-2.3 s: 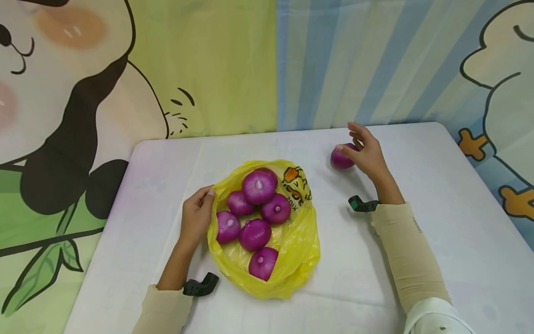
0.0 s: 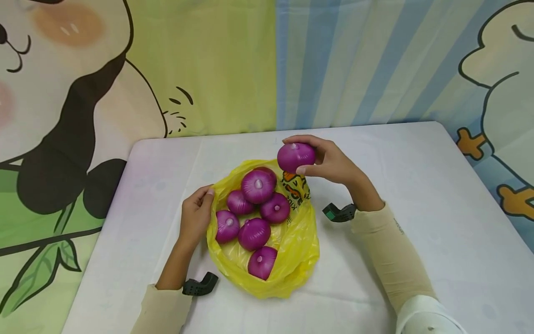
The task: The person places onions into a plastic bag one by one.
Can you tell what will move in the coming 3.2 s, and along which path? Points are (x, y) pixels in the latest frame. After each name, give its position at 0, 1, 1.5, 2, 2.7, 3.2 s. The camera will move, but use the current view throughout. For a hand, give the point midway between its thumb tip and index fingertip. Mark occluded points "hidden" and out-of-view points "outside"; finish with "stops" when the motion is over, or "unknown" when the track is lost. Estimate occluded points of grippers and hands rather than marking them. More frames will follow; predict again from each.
purple onion: (296, 158) (243, 192) (243, 194) (231, 256) stops
right hand: (289, 156) (234, 192) (231, 194) (231, 195) (237, 183) (270, 172)

